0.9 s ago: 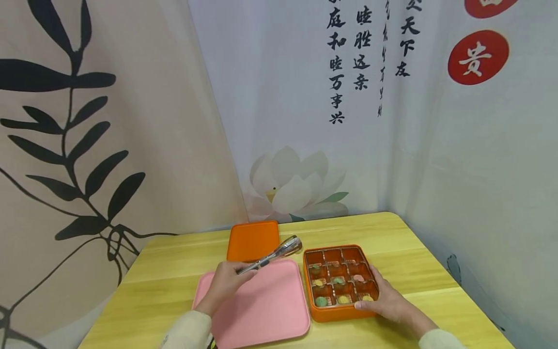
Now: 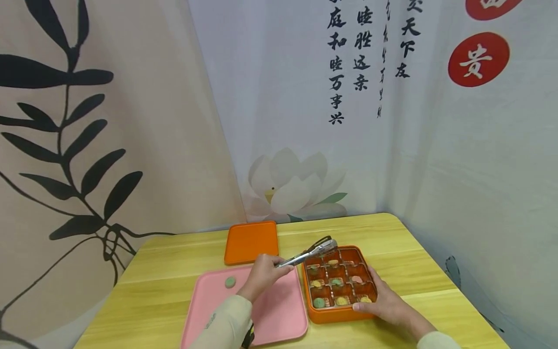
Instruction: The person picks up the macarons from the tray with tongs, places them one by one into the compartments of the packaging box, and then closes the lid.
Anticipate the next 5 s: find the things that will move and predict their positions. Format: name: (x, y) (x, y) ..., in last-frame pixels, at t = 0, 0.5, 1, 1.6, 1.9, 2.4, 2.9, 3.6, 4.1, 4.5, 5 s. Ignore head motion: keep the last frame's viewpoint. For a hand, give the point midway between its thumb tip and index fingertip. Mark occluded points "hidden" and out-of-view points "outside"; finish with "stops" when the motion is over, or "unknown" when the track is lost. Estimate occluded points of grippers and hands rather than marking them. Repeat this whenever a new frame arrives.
metal tongs: (307, 255) (298, 250) (278, 252) (247, 258) (232, 262) (215, 272) (197, 284) (195, 293) (197, 298) stops
left hand: (286, 269) (280, 264) (259, 267) (229, 272) (215, 273) (199, 283) (180, 298) (179, 309) (179, 313) stops

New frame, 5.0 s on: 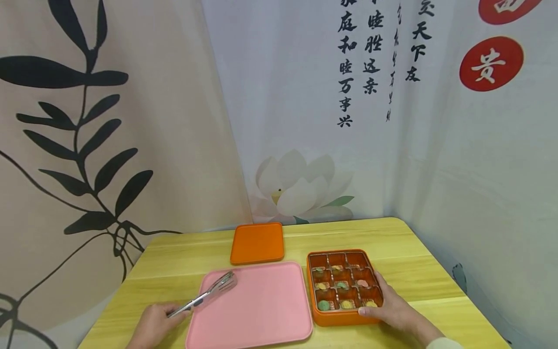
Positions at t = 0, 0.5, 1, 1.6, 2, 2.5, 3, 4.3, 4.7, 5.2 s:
metal tongs: (203, 296) (206, 290) (226, 280) (257, 263) (288, 253) (324, 249) (333, 255) (323, 237) (311, 234) (287, 230)
green macaron: (231, 280) (234, 274) (253, 263) (284, 249) (313, 241) (349, 240) (356, 248) (355, 267) stops
left hand: (184, 313) (188, 307) (209, 293) (240, 275) (269, 266) (303, 263) (310, 268) (301, 253) (291, 247) (270, 244)

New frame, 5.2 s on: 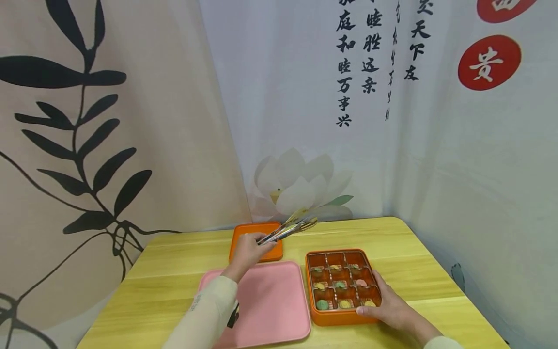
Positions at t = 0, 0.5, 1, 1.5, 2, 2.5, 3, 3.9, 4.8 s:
metal tongs: (286, 230) (253, 228) (201, 235) (164, 252) (155, 264) (157, 264) (155, 266) (162, 265) (154, 270)
left hand: (268, 244) (237, 243) (188, 250) (149, 268) (141, 280) (142, 283) (142, 285) (154, 283) (153, 285)

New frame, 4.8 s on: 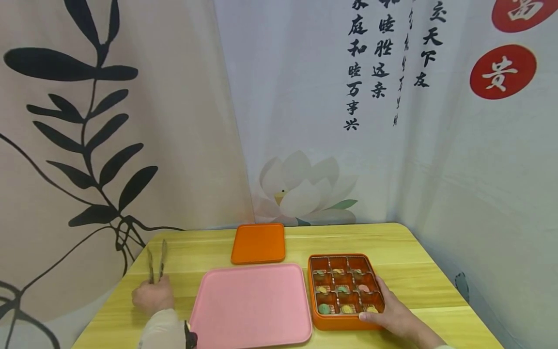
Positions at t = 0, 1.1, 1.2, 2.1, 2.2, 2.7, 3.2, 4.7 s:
metal tongs: (156, 267) (148, 275) (149, 275) (155, 273) (155, 274) (156, 274) (156, 273) (157, 279)
left hand: (154, 282) (146, 291) (146, 290) (153, 289) (153, 289) (153, 289) (153, 284) (198, 239)

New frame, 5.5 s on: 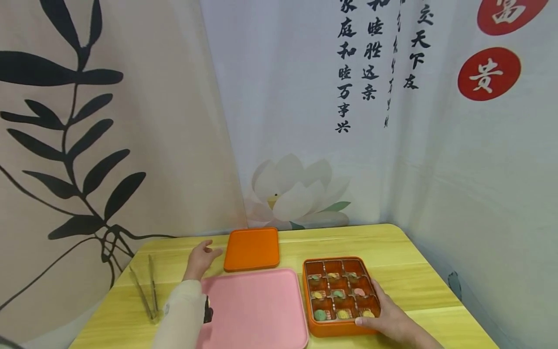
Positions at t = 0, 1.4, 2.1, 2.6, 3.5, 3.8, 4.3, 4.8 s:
left hand: (213, 245) (222, 257) stops

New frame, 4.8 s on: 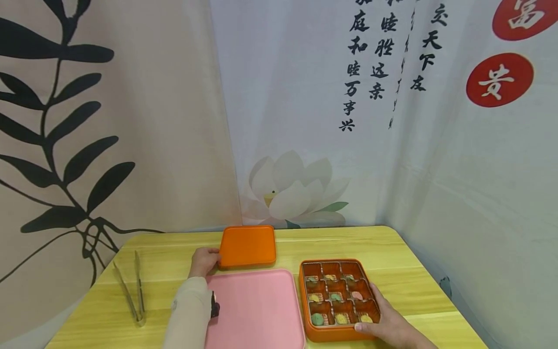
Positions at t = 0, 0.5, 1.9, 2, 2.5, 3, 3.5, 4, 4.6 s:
orange box lid: (248, 245) (248, 246) (255, 238) (256, 236) (263, 232) (271, 230) (279, 225) (289, 224) (298, 233)
left hand: (215, 255) (214, 251) (220, 246) (221, 243) (227, 239) (234, 237) (242, 235) (252, 234) (260, 237)
right hand: (356, 296) (357, 295) (289, 242) (289, 240) (289, 236) (295, 235) (304, 230) (316, 231) (324, 236)

